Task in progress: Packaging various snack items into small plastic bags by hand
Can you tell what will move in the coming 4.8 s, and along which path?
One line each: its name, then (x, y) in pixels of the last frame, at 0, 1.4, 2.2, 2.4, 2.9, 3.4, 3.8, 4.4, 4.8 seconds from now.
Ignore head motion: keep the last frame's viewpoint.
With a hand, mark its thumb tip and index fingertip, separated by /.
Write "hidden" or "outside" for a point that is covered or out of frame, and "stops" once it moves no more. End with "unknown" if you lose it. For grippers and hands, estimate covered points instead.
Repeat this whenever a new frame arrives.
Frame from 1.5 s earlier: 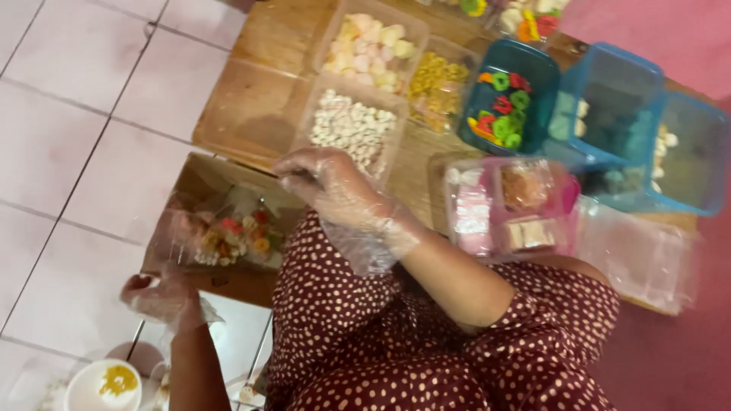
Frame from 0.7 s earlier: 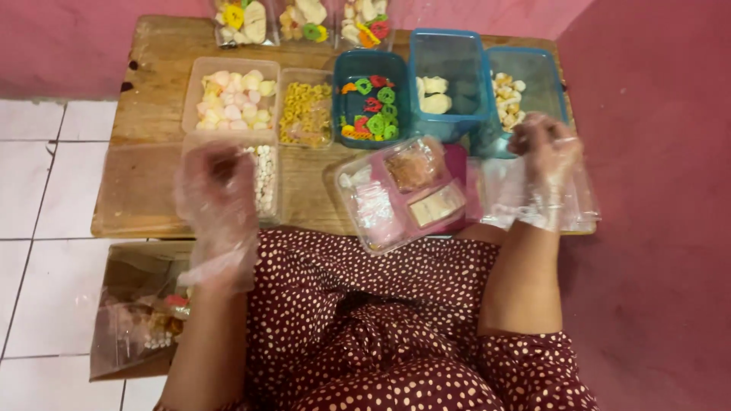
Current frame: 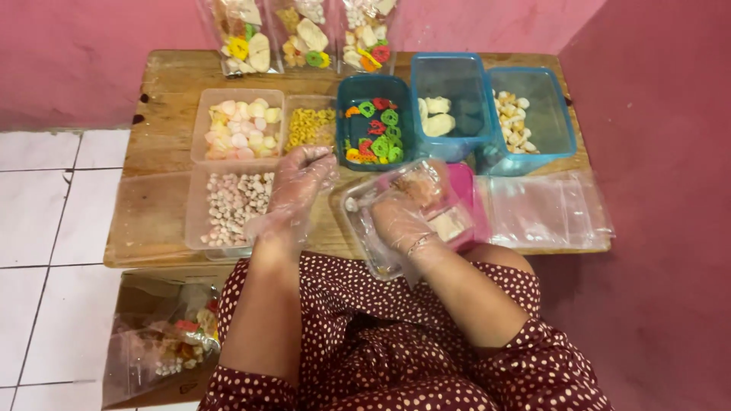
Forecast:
left hand: (335, 157)/(328, 150) (241, 185)/(226, 180) (368, 220)/(355, 215) (358, 213)/(353, 213) (346, 194)/(341, 187) (378, 219)/(375, 207) (368, 217)/(373, 204) (367, 203)/(368, 191) (365, 212)/(366, 193)
right hand: (384, 213)/(384, 220) (370, 213)/(357, 210) (382, 215)/(375, 208) (371, 212)/(366, 209) (358, 201)/(366, 201) (377, 198)/(370, 190) (364, 201)/(362, 197) (368, 220)/(362, 201) (378, 190)/(373, 192)

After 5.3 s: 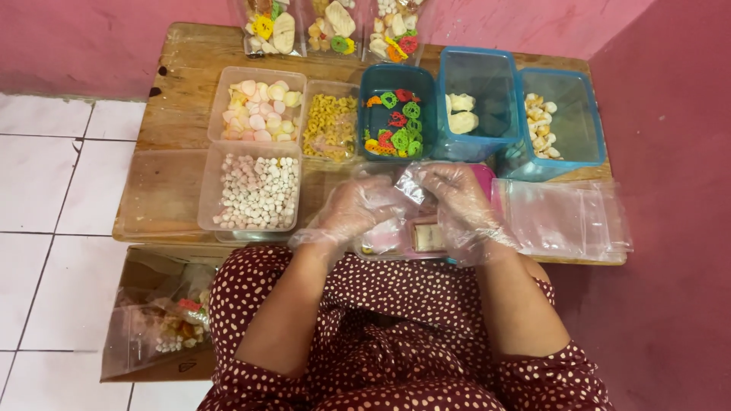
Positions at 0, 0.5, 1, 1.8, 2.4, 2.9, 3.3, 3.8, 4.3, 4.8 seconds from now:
small clear plastic bag: (409, 188) (398, 197) (391, 196) (383, 171) (390, 165) (379, 153) (380, 152) (376, 158) (378, 162) (377, 165)
left hand: (400, 213)/(394, 187) (397, 192)/(395, 185) (397, 188)/(396, 181) (390, 160)/(387, 153) (393, 151)/(388, 146) (385, 137)/(384, 142) (382, 143)/(381, 143) (378, 137)/(373, 142) (377, 151)/(374, 153) (372, 153)/(376, 160)
right hand: (412, 177)/(409, 173) (404, 189)/(405, 185) (394, 198)/(394, 202) (382, 174)/(381, 160) (390, 162)/(386, 164) (376, 153)/(372, 141) (385, 149)/(378, 144) (368, 160)/(363, 149) (381, 153)/(373, 154) (375, 160)/(369, 157)

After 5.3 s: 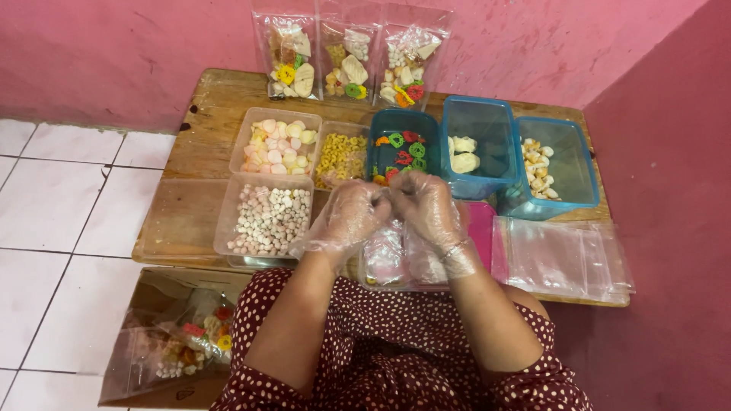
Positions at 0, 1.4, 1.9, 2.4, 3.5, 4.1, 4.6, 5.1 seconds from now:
small clear plastic bag: (388, 201) (370, 195) (374, 202) (361, 189) (340, 193) (345, 180) (325, 159) (325, 163)
left hand: (389, 205)/(387, 216) (378, 207)/(372, 200) (370, 211)/(368, 204) (370, 203)/(366, 192) (349, 174)/(351, 172) (372, 192)/(367, 159) (318, 153)/(305, 145) (327, 152)/(309, 145)
right hand: (389, 196)/(386, 190) (365, 208)/(364, 200) (365, 211)/(368, 221) (361, 189)/(362, 189) (339, 189)/(342, 193) (338, 182)/(324, 187) (345, 135)/(345, 138) (334, 175)/(331, 166)

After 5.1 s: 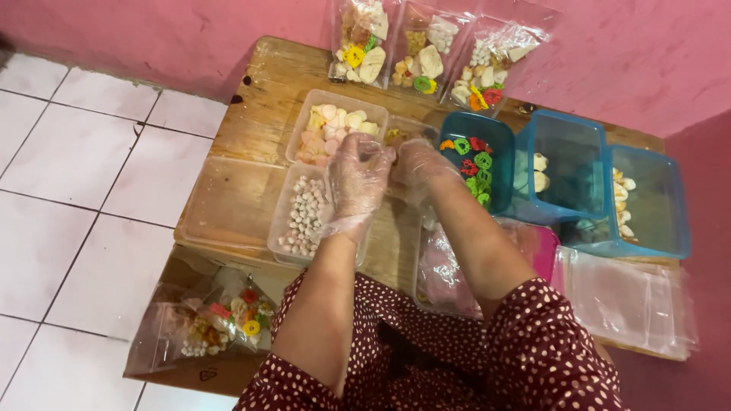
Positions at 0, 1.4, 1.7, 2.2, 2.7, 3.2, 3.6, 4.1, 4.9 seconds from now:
small clear plastic bag: (391, 162) (397, 167) (398, 166) (400, 167) (399, 168) (400, 171) (406, 168) (411, 171) (449, 197)
left hand: (394, 151)/(375, 140) (396, 150)/(380, 140) (397, 151)/(381, 140) (400, 152)/(382, 141) (400, 152)/(383, 141) (406, 155)/(388, 141) (405, 158)/(392, 146) (420, 174)/(407, 165) (439, 196)/(437, 185)
right hand: (396, 176)/(392, 164) (401, 176)/(407, 168) (405, 172)/(406, 167) (396, 176)/(395, 169) (392, 175)/(394, 176) (395, 188)/(398, 177) (406, 144)/(404, 147) (392, 161)/(392, 156) (460, 188)/(465, 182)

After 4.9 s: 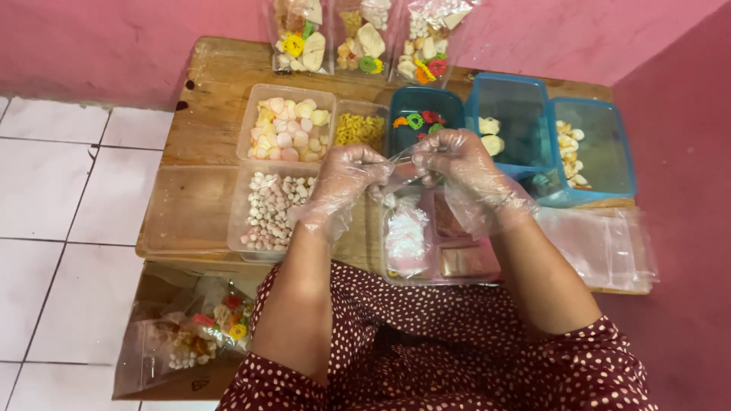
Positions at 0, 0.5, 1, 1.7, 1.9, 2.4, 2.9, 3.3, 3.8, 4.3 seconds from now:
small clear plastic bag: (401, 172) (416, 167) (414, 166) (459, 142) (481, 135) (478, 204) (480, 205) (465, 197) (446, 193) (445, 193)
left hand: (392, 173)/(389, 163) (390, 177)/(389, 170) (350, 139)/(343, 141) (325, 139)/(321, 142) (337, 139)/(333, 140) (373, 134)/(369, 133) (392, 139)/(390, 138) (446, 177)/(431, 158) (461, 216)/(447, 182) (463, 209)/(445, 192)
right hand: (410, 162)/(413, 156) (440, 155)/(442, 149) (418, 170)/(416, 154) (477, 136)/(475, 131) (505, 131)/(504, 126) (507, 202)/(500, 194) (505, 211)/(497, 205) (487, 185)/(483, 179) (442, 187)/(441, 181) (439, 190)/(442, 189)

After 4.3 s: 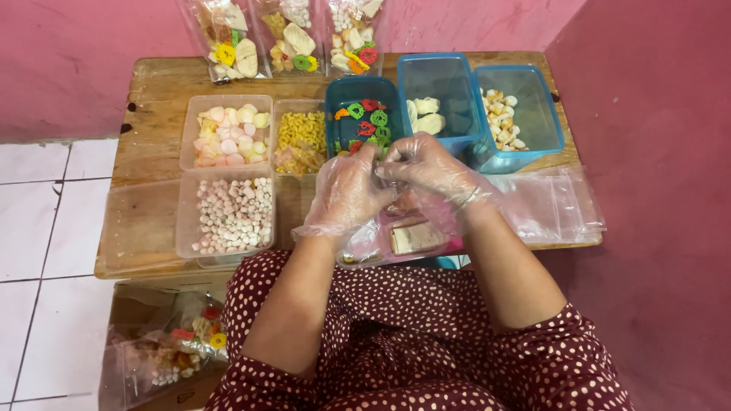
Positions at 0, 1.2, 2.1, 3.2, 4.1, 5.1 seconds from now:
small clear plastic bag: (382, 175) (374, 167) (383, 161) (370, 164) (342, 169) (311, 178)
left hand: (398, 188)/(380, 174) (379, 176)/(363, 170) (386, 151)/(383, 145) (373, 155)/(373, 144) (341, 171)/(350, 171) (303, 177)/(306, 190)
right hand: (377, 173)/(380, 172) (371, 164)/(374, 164) (380, 154)/(378, 152) (366, 164)/(360, 162) (338, 169)/(337, 166) (314, 183)/(306, 183)

